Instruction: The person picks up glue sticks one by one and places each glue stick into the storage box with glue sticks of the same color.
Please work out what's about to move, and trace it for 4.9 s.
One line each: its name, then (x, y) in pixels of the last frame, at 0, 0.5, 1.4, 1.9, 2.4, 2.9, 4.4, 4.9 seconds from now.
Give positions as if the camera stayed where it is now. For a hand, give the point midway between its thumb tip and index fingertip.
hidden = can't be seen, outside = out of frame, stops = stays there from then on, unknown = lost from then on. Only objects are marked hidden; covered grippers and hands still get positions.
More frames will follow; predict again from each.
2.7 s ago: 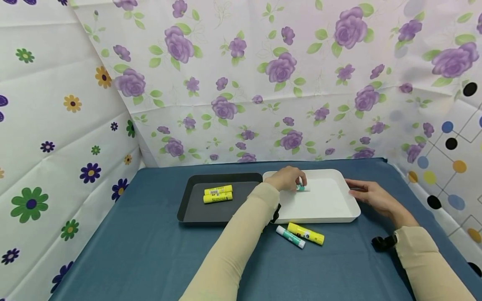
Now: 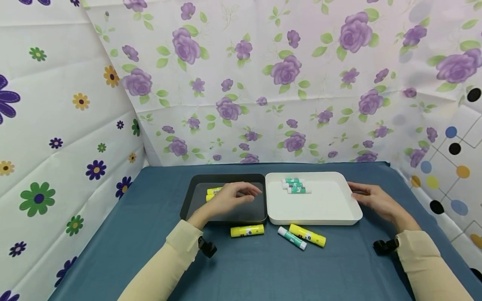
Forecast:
yellow glue stick: (247, 231) (247, 231) (247, 231) (250, 231) (250, 234) (251, 239) (270, 222) (280, 207)
left hand: (254, 194) (244, 205) (236, 226) (238, 230) (240, 233) (245, 235) (265, 220) (273, 206)

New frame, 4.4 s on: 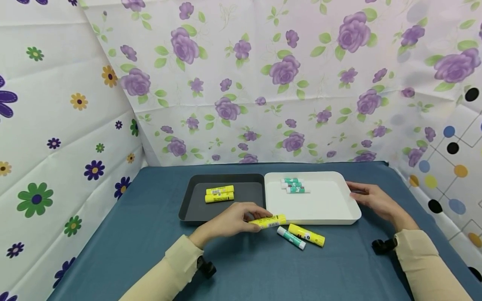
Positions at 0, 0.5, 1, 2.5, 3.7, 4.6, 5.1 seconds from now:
yellow glue stick: (268, 222) (279, 207) (291, 194) (299, 187) (265, 177) (229, 178) (219, 181)
left hand: (264, 219) (271, 206) (283, 193) (293, 186) (260, 176) (226, 176) (216, 180)

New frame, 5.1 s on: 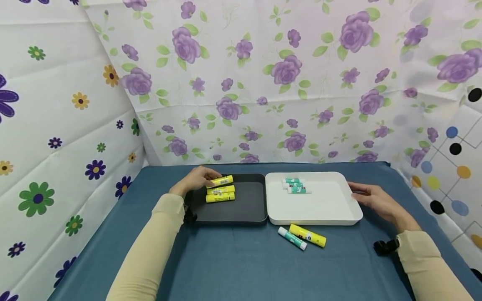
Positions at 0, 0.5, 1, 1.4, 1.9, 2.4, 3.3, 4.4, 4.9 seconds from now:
left hand: (217, 180) (217, 181) (217, 182) (217, 182) (216, 181) (226, 173) (268, 198) (285, 233) (284, 236)

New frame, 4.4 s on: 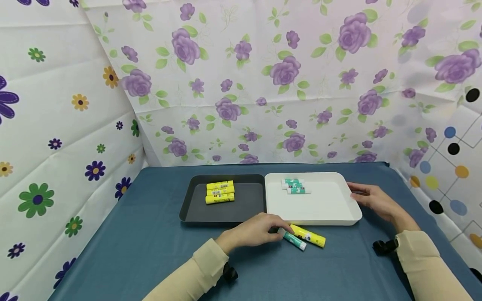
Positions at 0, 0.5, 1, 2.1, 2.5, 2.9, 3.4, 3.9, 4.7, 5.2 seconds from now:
green and white glue stick: (292, 239) (291, 241) (289, 246) (290, 246) (296, 233) (300, 215) (304, 198) (304, 190) (301, 187) (299, 191)
left hand: (285, 233) (283, 236) (285, 240) (288, 242) (293, 229) (297, 212) (300, 195) (299, 188) (296, 186) (294, 190)

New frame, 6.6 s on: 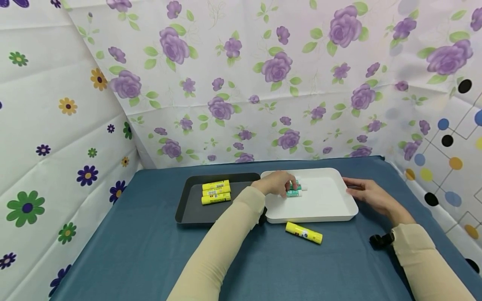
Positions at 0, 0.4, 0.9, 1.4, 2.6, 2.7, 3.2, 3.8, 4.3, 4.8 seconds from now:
left hand: (287, 192) (287, 192) (290, 189) (288, 185) (296, 215) (296, 217) (298, 221) (301, 232) (300, 236) (301, 237)

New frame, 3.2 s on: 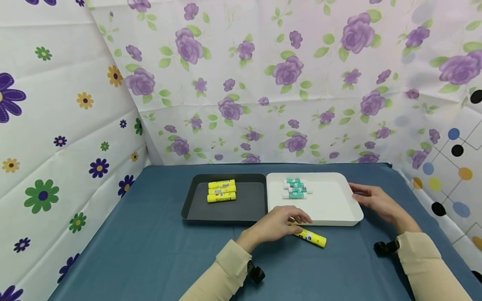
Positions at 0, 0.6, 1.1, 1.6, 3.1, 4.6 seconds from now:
yellow glue stick: (309, 237) (309, 237) (309, 239) (309, 243) (309, 241) (260, 199)
left hand: (303, 223) (306, 234) (305, 238) (305, 239) (305, 238) (257, 197)

